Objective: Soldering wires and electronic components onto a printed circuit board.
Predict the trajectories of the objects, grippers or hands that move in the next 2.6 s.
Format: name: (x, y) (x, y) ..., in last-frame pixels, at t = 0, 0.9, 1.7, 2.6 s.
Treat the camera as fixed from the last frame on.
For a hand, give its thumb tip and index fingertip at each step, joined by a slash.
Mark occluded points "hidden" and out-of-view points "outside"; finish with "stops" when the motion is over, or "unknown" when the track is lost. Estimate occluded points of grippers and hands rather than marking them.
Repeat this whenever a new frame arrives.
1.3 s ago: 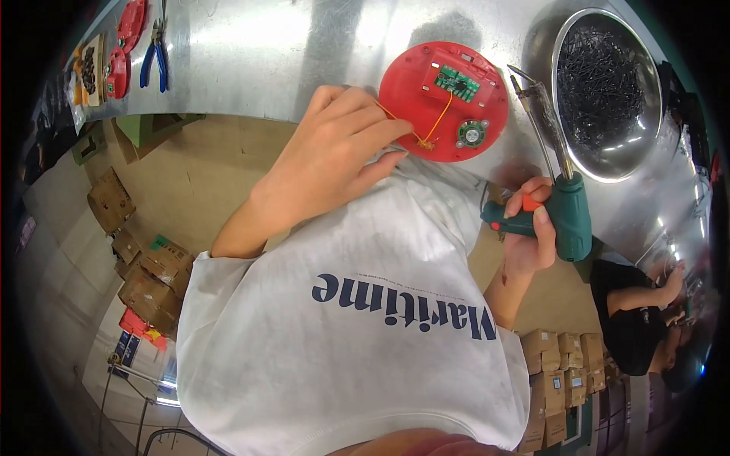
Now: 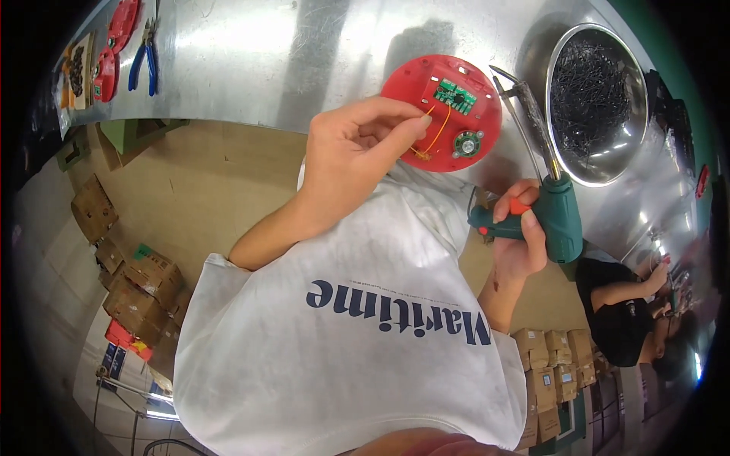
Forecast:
green soldering gun: (558, 207) (558, 217) (558, 223) (559, 229)
left hand: (419, 127)/(422, 117) (434, 114)/(434, 108) (434, 111)/(433, 106) (425, 109)/(425, 103)
right hand: (527, 218)/(523, 192) (524, 220)/(523, 207) (518, 223)/(525, 212) (536, 239)/(536, 209)

